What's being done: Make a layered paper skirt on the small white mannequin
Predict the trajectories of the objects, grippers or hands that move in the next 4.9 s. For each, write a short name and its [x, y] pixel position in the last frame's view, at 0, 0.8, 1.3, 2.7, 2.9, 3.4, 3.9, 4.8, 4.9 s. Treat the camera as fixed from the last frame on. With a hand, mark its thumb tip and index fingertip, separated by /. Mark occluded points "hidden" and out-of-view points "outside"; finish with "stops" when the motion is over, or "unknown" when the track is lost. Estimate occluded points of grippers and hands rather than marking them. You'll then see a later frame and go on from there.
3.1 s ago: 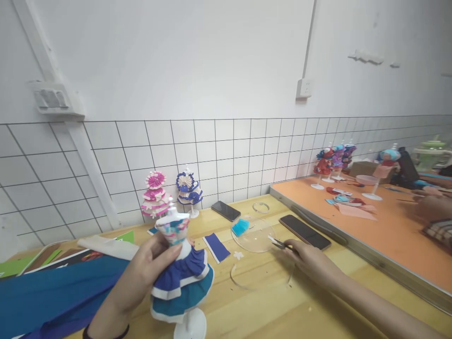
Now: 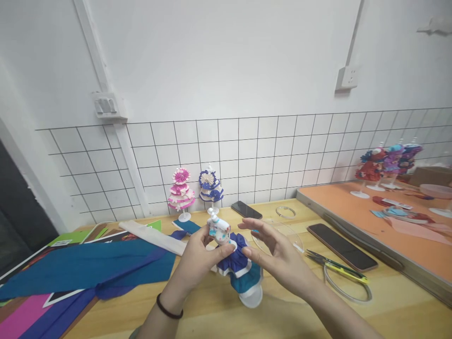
small white mannequin with blue and teal skirt: [234, 256] [220, 264] [220, 264] [232, 270] [231, 270] [230, 270] [242, 276] [261, 273] [264, 277]
left hand: [234, 242]/[229, 229] [227, 231]/[221, 230] [225, 230]/[220, 230] [241, 239]/[232, 231] [241, 240]/[230, 231] [240, 239]/[228, 230] [252, 254]/[240, 232] [251, 254]/[251, 262] [254, 258]/[249, 267]
right hand: [245, 248]/[243, 223] [241, 261]/[234, 269] [240, 267]/[233, 273] [242, 261]/[234, 231] [246, 263]/[252, 220] [251, 262]/[258, 218] [258, 234]/[247, 218] [265, 220]/[253, 218] [264, 220]/[252, 218]

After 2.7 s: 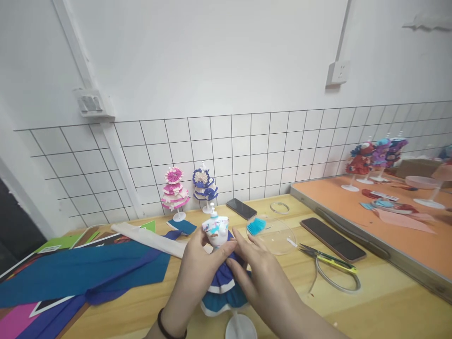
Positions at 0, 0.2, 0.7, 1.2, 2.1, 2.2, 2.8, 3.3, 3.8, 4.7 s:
small white mannequin with blue and teal skirt: [223, 269] [223, 269] [221, 270] [233, 274] [252, 271] [256, 275] [256, 259] [260, 240] stops
left hand: [232, 237]/[223, 229] [232, 239]/[222, 230] [231, 238]/[221, 229] [243, 252]/[231, 230] [243, 253]/[243, 260] [245, 256]/[240, 266] [221, 226]/[227, 233] [246, 244]/[243, 255] [250, 253]/[240, 265] [251, 261]/[249, 255]
right hand: [233, 259]/[225, 230] [237, 261]/[242, 218] [242, 260]/[248, 216] [248, 232]/[238, 216] [256, 217]/[244, 215] [255, 218]/[243, 216] [259, 212]/[254, 220] [283, 199]/[277, 202] [280, 201]/[272, 201] [279, 201]/[270, 201]

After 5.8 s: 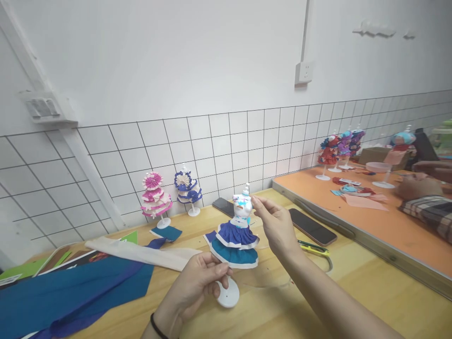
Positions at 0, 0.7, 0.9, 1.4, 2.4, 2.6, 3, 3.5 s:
small white mannequin with blue and teal skirt: [237, 240] [236, 241] [225, 247] [183, 219] stops
left hand: [232, 264]/[231, 271] [152, 222]/[162, 225] [130, 223]/[147, 224] [105, 225]/[131, 222] [131, 223]/[144, 224] [131, 224]/[144, 224] [134, 224]/[144, 224] [135, 225]/[144, 224]
right hand: [253, 199]/[247, 198] [252, 201]/[248, 197] [236, 204]/[234, 197] [184, 192]/[183, 188] [180, 195]/[178, 193] [177, 192]/[183, 199] [178, 188]/[184, 191] [176, 188]/[181, 197]

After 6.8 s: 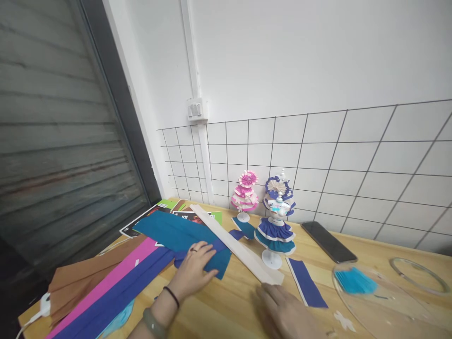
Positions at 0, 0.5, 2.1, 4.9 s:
large teal crepe paper sheet: [182, 237] [182, 237] [181, 238] outside
dark blue crepe paper strip: [206, 247] [210, 247] [234, 292] [250, 290]
left hand: [212, 270]/[216, 253] [186, 255]/[196, 245] [197, 264]/[207, 266] [220, 330]/[223, 315]

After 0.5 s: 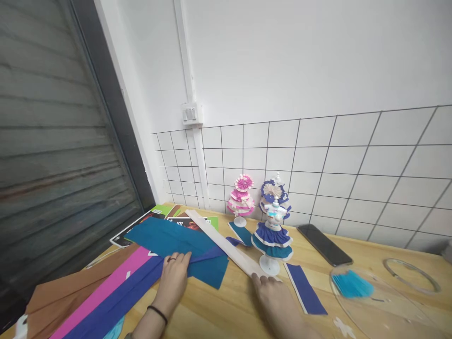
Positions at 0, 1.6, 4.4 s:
large teal crepe paper sheet: [177, 246] [176, 247] outside
dark blue crepe paper strip: [206, 254] [232, 303] [248, 299]
left hand: [181, 264]/[192, 253] [193, 273]/[203, 275] outside/[221, 329]
right hand: [273, 289]/[257, 284] [240, 337]/outside outside

